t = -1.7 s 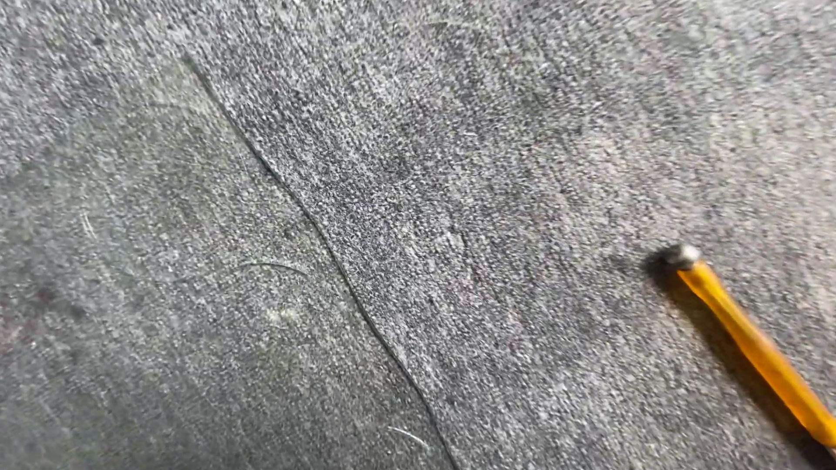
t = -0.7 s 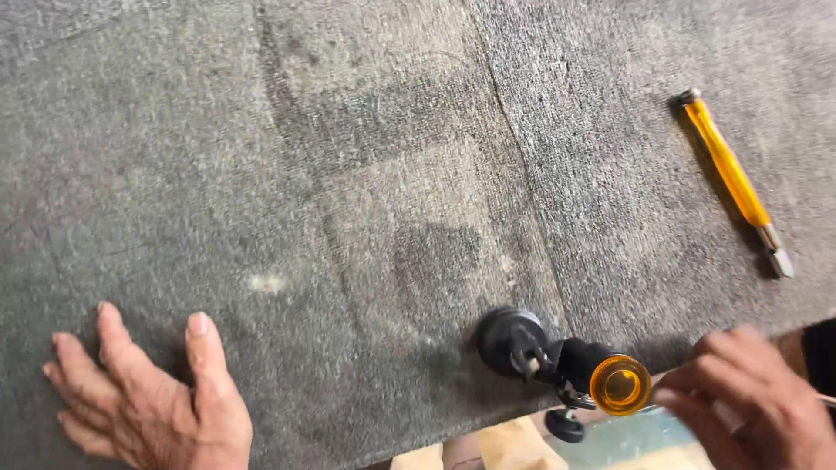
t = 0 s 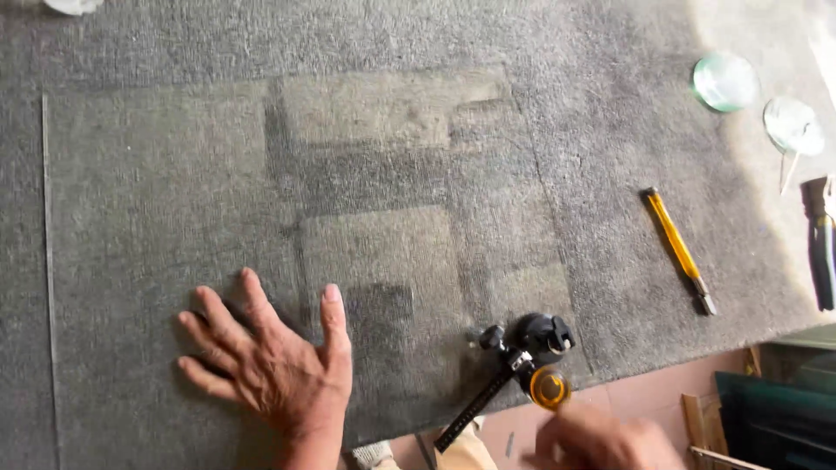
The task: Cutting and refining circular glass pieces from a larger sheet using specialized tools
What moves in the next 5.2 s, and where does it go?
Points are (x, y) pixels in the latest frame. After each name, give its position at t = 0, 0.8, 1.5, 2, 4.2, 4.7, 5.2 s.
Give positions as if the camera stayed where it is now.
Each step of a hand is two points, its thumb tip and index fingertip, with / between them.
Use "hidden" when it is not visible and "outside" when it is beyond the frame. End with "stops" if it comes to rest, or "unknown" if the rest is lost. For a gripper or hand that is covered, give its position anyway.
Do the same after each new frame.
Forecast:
yellow-handled glass cutter: (679, 249) (679, 249) (679, 249) (671, 251) hidden hidden (667, 271)
black circle cutter with orange knob: (551, 364) (528, 374) (560, 322) (565, 333) hidden hidden (603, 108)

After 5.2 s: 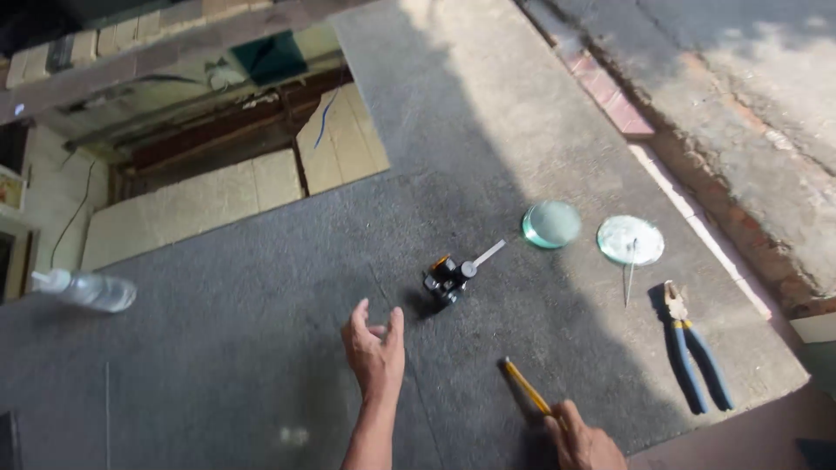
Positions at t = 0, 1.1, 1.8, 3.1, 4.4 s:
yellow-handled glass cutter: (538, 399) outside outside (518, 404) (383, 301)
left hand: (394, 318)/(363, 306) outside outside (334, 373)/(282, 337) (321, 356)/(294, 320)
right hand: (545, 423)/(552, 426) outside outside (501, 406)/(501, 401) (371, 295)/(371, 309)

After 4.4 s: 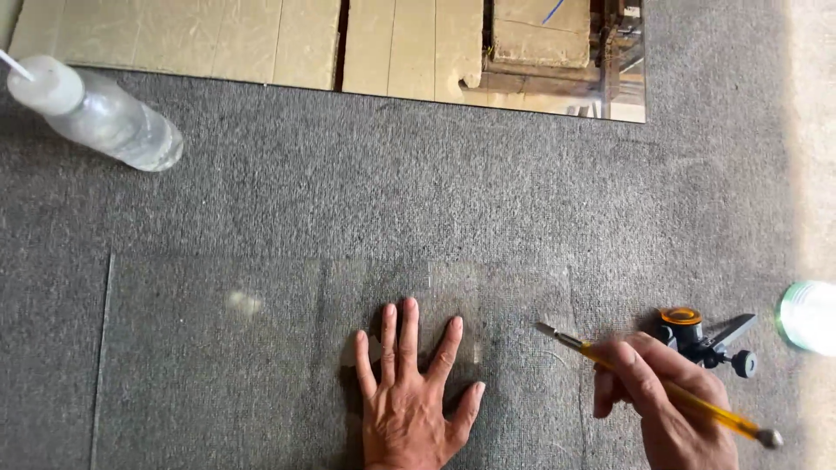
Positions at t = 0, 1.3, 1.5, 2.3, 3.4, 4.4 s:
yellow-handled glass cutter: (660, 384) (616, 338) (613, 332) (563, 368) (686, 368) (589, 329)
left hand: (481, 383)/(458, 316) (493, 318)/(453, 268) (487, 317)/(452, 269) (491, 306)/(447, 251) (499, 321)/(448, 248) (487, 311)/(432, 244)
right hand: (614, 346)/(594, 359) (560, 306)/(560, 317) (556, 303)/(560, 309) (572, 390)/(575, 384) (656, 347)/(621, 351) (534, 293)/(539, 316)

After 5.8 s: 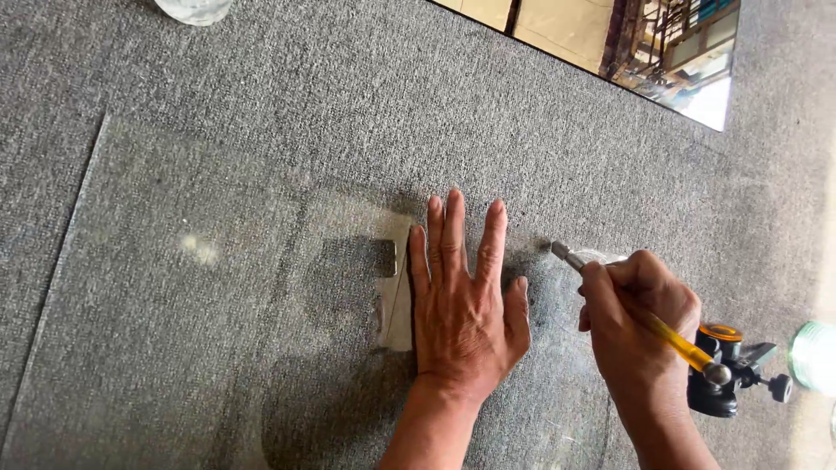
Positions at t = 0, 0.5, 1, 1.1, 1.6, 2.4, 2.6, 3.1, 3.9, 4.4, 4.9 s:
yellow-handled glass cutter: (640, 313) (637, 330) (631, 351) (632, 357) (630, 395) (619, 448) (615, 464) outside outside outside outside
left hand: (523, 279)/(496, 202) (328, 379)/(245, 320) (319, 390)/(219, 327) (320, 392)/(220, 327) (319, 396)/(217, 330) (319, 400)/(221, 332) (321, 400)/(220, 333) (321, 406)/(218, 334) (322, 412)/(221, 337) (321, 420)/(223, 340) (326, 425)/(230, 343)
right hand: (595, 268)/(598, 302) (593, 285)/(595, 318) (586, 305)/(596, 337) (585, 310)/(595, 341) (581, 343)/(590, 369) (573, 389)/(580, 415) (569, 402)/(577, 427) (562, 431)/(574, 463) outside outside outside

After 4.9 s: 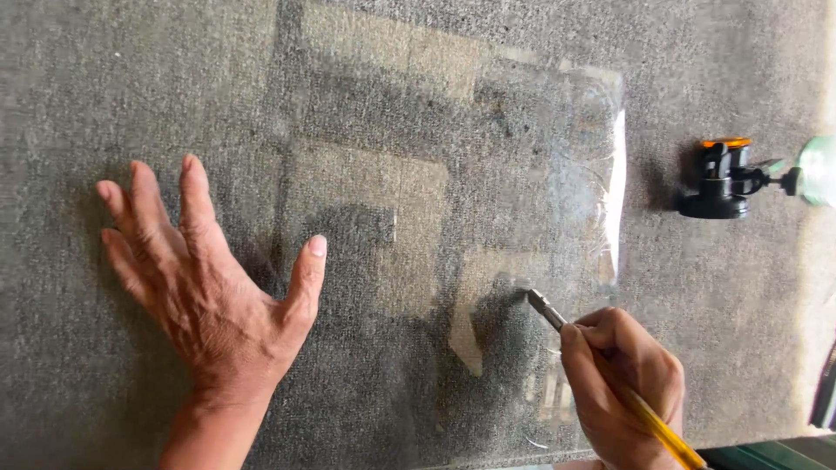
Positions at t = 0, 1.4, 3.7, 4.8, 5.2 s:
yellow-handled glass cutter: (620, 389) (592, 469) (523, 445) outside outside
large clear glass sheet: (287, 215) (287, 215) (315, 257) (301, 308) (297, 296)
right hand: (569, 335)/(582, 364) (557, 421)/(564, 459) (536, 467)/(528, 422) outside outside

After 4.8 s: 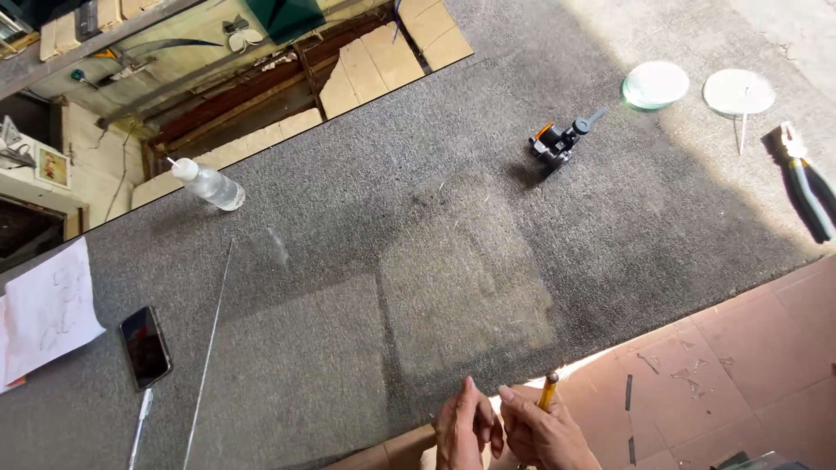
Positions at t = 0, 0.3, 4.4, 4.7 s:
yellow-handled glass cutter: (545, 399) (546, 396) (677, 331) (645, 322)
large clear glass sheet: (372, 333) (364, 325) hidden (357, 302)
narrow glass offcut strip: hidden hidden (644, 272) (617, 257)
right hand: (501, 391)/(527, 424) (501, 388)/(527, 419) (635, 321)/(620, 319) (614, 295)/(600, 293)

